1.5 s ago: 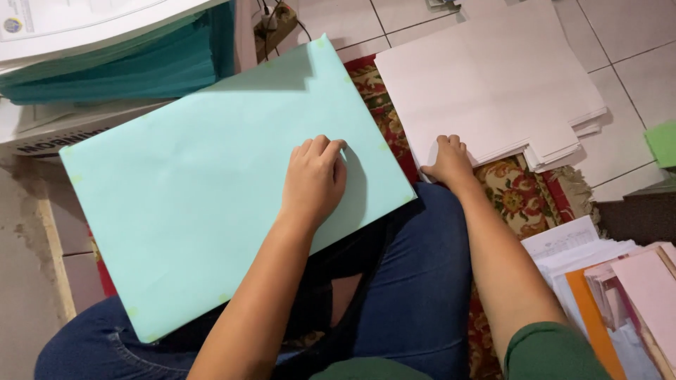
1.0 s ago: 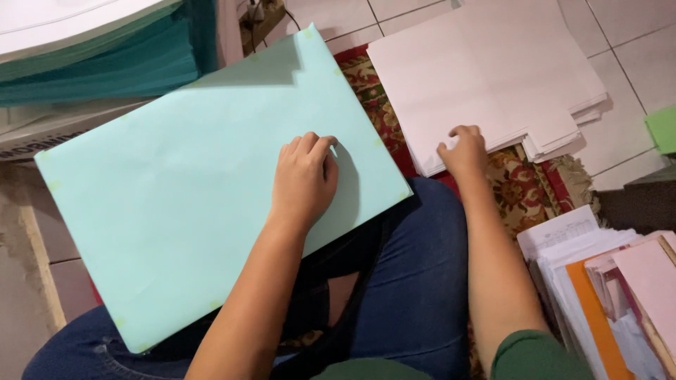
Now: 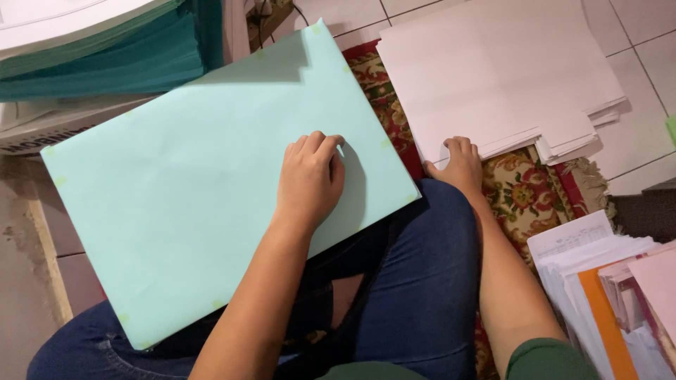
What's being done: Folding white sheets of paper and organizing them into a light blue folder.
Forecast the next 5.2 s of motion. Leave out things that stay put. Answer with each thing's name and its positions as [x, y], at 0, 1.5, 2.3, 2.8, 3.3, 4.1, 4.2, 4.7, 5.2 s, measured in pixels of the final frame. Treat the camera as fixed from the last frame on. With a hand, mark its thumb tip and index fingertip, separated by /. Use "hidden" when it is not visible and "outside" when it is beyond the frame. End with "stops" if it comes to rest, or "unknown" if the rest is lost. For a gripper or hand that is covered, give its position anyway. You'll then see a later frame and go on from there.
white paper folder sheet with flaps: [496, 76] [174, 286] [73, 252] [103, 238] [111, 229] [124, 220] [123, 218] stops
left hand: [331, 156]/[340, 146] [157, 281]/[171, 247] outside [205, 264]/[221, 262] [212, 244]/[208, 228] unknown
right hand: [427, 164]/[446, 147] outside [291, 285]/[252, 267] [271, 257]/[273, 249] [222, 241]/[220, 201] [211, 236]/[220, 188] [209, 238]/[220, 189] [219, 228]/[224, 183] [223, 218]/[235, 171]

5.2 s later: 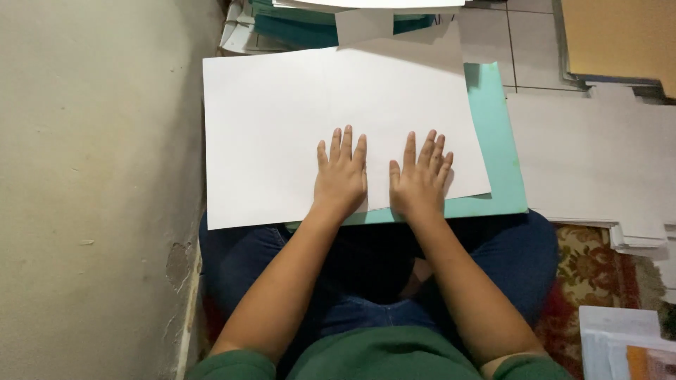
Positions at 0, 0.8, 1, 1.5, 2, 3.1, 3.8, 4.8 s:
white paper folder sheet with flaps: [341, 129] [341, 131] [340, 128] [341, 129] [341, 130] [314, 131] [325, 134] [323, 129]
left hand: [359, 163]/[364, 137] [355, 161]/[365, 139] [354, 161]/[366, 140] [355, 160]/[364, 142] [356, 158]/[364, 142] [386, 188]/[393, 167] [421, 220]/[421, 176] [418, 233]/[424, 175]
right hand: [392, 162]/[412, 135] [382, 165]/[399, 137] [380, 169]/[390, 141] [396, 164]/[413, 137] [395, 163]/[418, 135] [431, 178]/[445, 151] [443, 175]/[450, 147] [424, 173]/[436, 143]

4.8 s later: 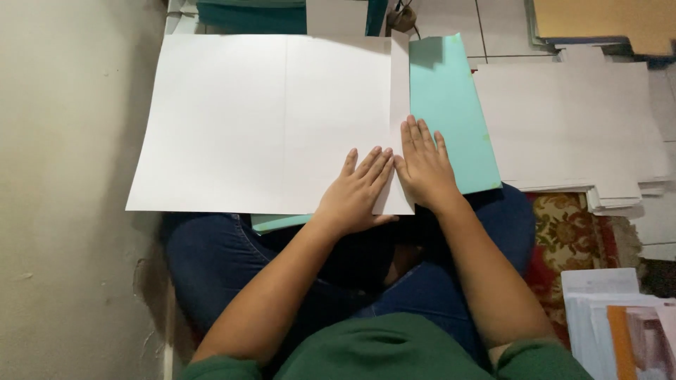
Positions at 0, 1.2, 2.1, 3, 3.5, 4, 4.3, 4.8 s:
left hand: [393, 221]/[394, 161] [416, 207]/[427, 186] [392, 218]/[408, 197] [397, 173]/[393, 144] [405, 186]/[407, 152] [412, 221]/[406, 180] [404, 236]/[406, 180] [403, 224]/[405, 183]
right hand: [395, 157]/[404, 125] [397, 128]/[403, 98] [398, 144]/[407, 115] [399, 158]/[404, 126] [402, 104]/[410, 76] [407, 97]/[411, 67] [406, 106]/[410, 77] [400, 87]/[408, 63]

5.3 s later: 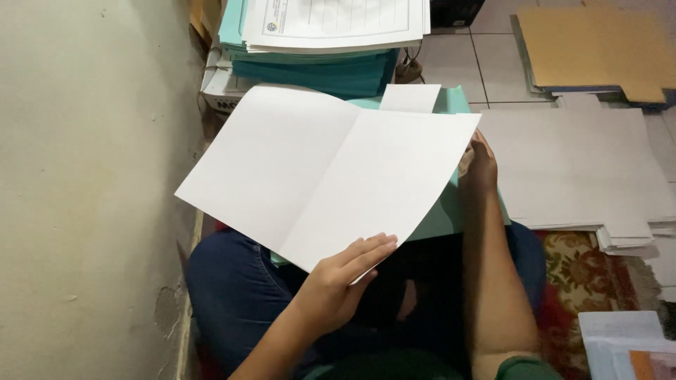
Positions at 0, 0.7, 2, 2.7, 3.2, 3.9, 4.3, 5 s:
white paper folder sheet with flaps: [330, 174] [370, 159] [355, 170] stops
left hand: [372, 270]/[394, 245] [278, 147]/[257, 138] [316, 170]/[289, 145] [338, 165]/[315, 142] [342, 165]/[315, 141] [333, 169]/[320, 145] [317, 159]/[292, 139] [327, 159]/[302, 139]
right hand: [466, 141]/[460, 118] [463, 151]/[459, 147] [344, 196]/[354, 169] [398, 169]/[420, 152] [395, 169]/[419, 148] [344, 145]/[356, 119] [377, 130]/[401, 112] [392, 150]/[417, 129]

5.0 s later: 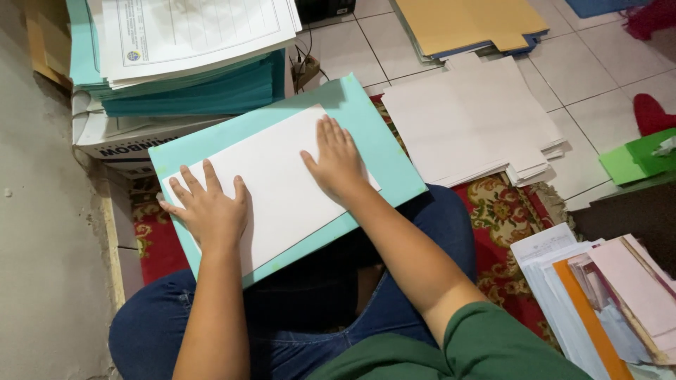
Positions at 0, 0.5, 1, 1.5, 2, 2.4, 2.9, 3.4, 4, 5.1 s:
left hand: [236, 180]/[205, 167] [242, 180]/[209, 166] [243, 179]/[214, 164] [244, 178]/[213, 164] [243, 183]/[224, 161] [225, 184]/[196, 167] [250, 177]/[236, 155] [237, 179]/[201, 166] [246, 210]/[202, 199] [236, 202]/[194, 192]
right hand: [300, 153]/[319, 125] [303, 145]/[322, 117] [240, 169]/[250, 137] [316, 160]/[335, 133] [237, 166]/[251, 136] [299, 137]/[316, 111] [256, 178]/[257, 146] [301, 141]/[322, 115] [296, 159]/[312, 128] [287, 153]/[300, 125]

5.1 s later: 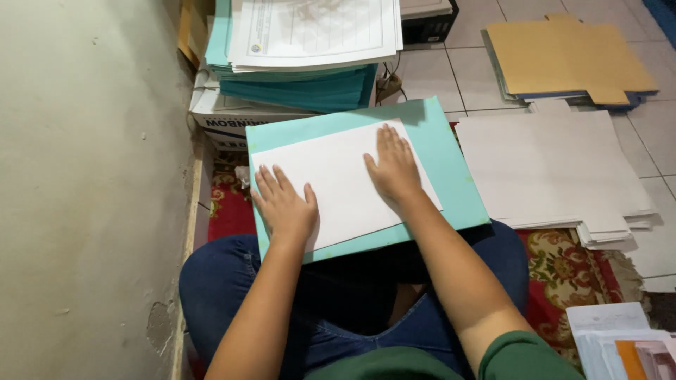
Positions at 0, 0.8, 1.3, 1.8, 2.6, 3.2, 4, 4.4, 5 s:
white paper folder sheet with flaps: [344, 185] [344, 182] [341, 186] [344, 182] [343, 183] [347, 184] [345, 183] [349, 186] [281, 123]
left hand: [308, 187]/[275, 169] [337, 164]/[313, 143] [296, 187]/[266, 170] [318, 175]/[288, 153] [307, 174]/[292, 153] [320, 164]/[304, 142] [331, 221]/[317, 193] [339, 218]/[325, 189] [316, 212]/[322, 209]
right hand: [364, 153]/[379, 132] [346, 155]/[362, 130] [381, 154]/[398, 132] [374, 153]/[391, 130] [387, 165]/[401, 140] [322, 162]/[330, 133] [408, 213]/[429, 189] [427, 188]/[435, 182] [399, 213]/[408, 178]

